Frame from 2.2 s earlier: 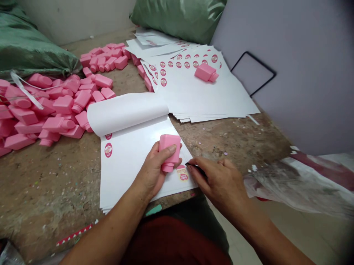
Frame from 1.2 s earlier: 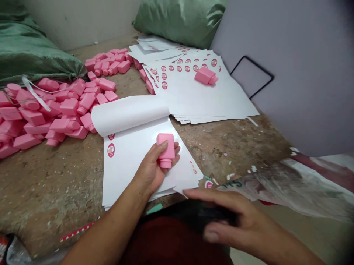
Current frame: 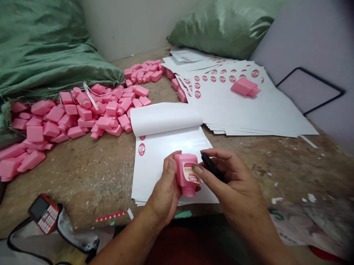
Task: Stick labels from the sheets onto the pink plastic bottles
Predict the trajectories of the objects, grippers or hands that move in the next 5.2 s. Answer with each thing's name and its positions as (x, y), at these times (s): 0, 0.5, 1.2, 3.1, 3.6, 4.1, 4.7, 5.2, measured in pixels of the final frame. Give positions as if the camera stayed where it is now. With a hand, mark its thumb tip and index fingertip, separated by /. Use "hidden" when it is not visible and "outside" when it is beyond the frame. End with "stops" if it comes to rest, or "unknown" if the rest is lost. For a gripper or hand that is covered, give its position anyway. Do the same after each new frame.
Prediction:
pink plastic bottle: (188, 174) (187, 173) (178, 176) hidden hidden hidden hidden hidden
black pen-like tool: (213, 167) (211, 167) (214, 163) hidden (184, 166) (168, 127) (187, 152) (184, 177)
pink and cream label: (190, 173) (191, 174) (178, 172) hidden hidden hidden hidden hidden
white label backing sheet: (166, 160) (166, 160) (166, 160) (166, 160) (166, 121) (162, 113) (167, 117) (167, 117)
left hand: (170, 155)/(183, 153) (182, 159)/(181, 153) (196, 179)/(177, 159) (156, 182)/(158, 168) (144, 115)/(142, 123) (117, 149)/(119, 141) (106, 131)/(112, 118) (143, 162)/(150, 160)

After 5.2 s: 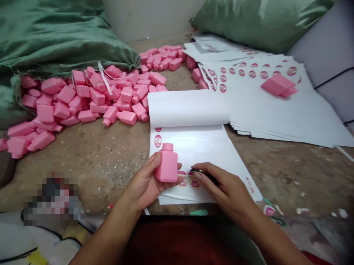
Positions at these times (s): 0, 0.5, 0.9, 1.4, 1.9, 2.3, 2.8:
pink plastic bottle: (167, 164) (176, 171) (164, 154) (167, 156) (171, 158) (167, 159) (179, 171)
black pen-like tool: (207, 176) (207, 176) (208, 179) (204, 179) (202, 178) (199, 191) (222, 170)
pink and cream label: (195, 180) (195, 180) (195, 180) (195, 180) (195, 180) (195, 176) (202, 181)
left hand: (165, 155)/(169, 153) (183, 181)/(172, 154) (175, 159)/(165, 149) (173, 152)/(168, 145) (173, 152)/(172, 147) (166, 152)/(168, 148) (174, 157)/(174, 149)
right hand: (197, 172)/(191, 170) (205, 174)/(194, 170) (198, 175)/(192, 173) (198, 171)/(196, 176) (196, 171)/(194, 176) (193, 187)/(185, 175) (200, 170)/(206, 168)

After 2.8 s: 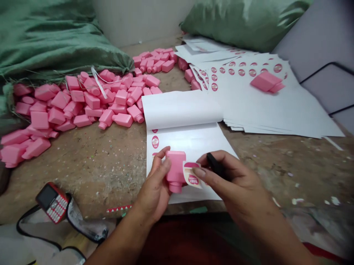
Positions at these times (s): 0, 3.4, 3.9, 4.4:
pink plastic bottle: hidden hidden (109, 143) (128, 145)
left hand: (170, 156)/(170, 149) (38, 143)/(33, 142) (66, 129)/(60, 129) (113, 148)/(115, 135)

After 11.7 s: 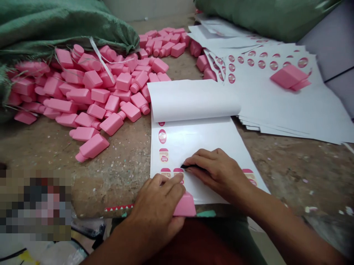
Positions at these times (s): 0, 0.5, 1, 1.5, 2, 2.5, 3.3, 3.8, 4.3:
pink plastic bottle: (183, 205) (183, 204) (182, 204) (179, 205) (180, 210) (182, 208) (154, 179) (153, 180) (162, 185)
black pen-like tool: (191, 168) (187, 168) (186, 166) (195, 185) (200, 170) (198, 171) (200, 198) (196, 196) (221, 182)
pink and cream label: (179, 174) (179, 174) (179, 174) (179, 174) (179, 174) (179, 174) (179, 178) (175, 179) (200, 189)
left hand: (176, 211)/(186, 192) (178, 210)/(186, 191) (178, 210)/(186, 191) (180, 213)/(186, 190) (178, 217)/(185, 199) (181, 215)/(185, 197) (165, 172)/(161, 164) (164, 173)/(160, 164) (174, 180)/(163, 163)
right hand: (189, 163)/(183, 164) (189, 162)/(184, 164) (186, 162)/(181, 165) (188, 181)/(179, 166) (193, 169)/(186, 166) (195, 167)/(187, 166) (193, 197)/(181, 183) (192, 192)/(176, 180) (198, 185)/(201, 181)

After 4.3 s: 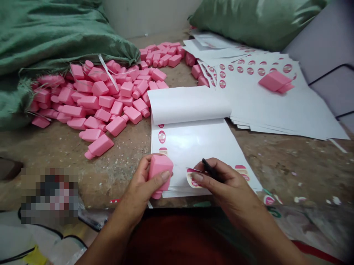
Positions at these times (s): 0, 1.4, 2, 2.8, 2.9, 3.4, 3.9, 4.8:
pink plastic bottle: (160, 174) (180, 180) (180, 179) (177, 182) (177, 181) (182, 185) (177, 186) (165, 192)
black pen-like tool: (211, 170) (204, 170) (203, 171) (208, 177) (204, 175) (202, 176) (194, 179) (209, 164)
pink and cream label: (194, 178) (184, 179) (186, 177) (181, 181) (181, 181) (184, 182) (177, 185) (166, 187)
left hand: (170, 168)/(162, 157) (168, 160)/(173, 158) (183, 174)/(173, 156) (190, 185)/(171, 159) (190, 186)/(172, 159) (193, 186)/(178, 163) (173, 164)/(175, 162) (174, 206)/(162, 165)
right hand: (191, 173)/(195, 172) (189, 168)/(191, 163) (190, 168)/(190, 164) (188, 175)/(191, 175) (189, 175)/(189, 175) (192, 174)/(190, 178) (180, 175)/(181, 167) (199, 164)/(200, 166)

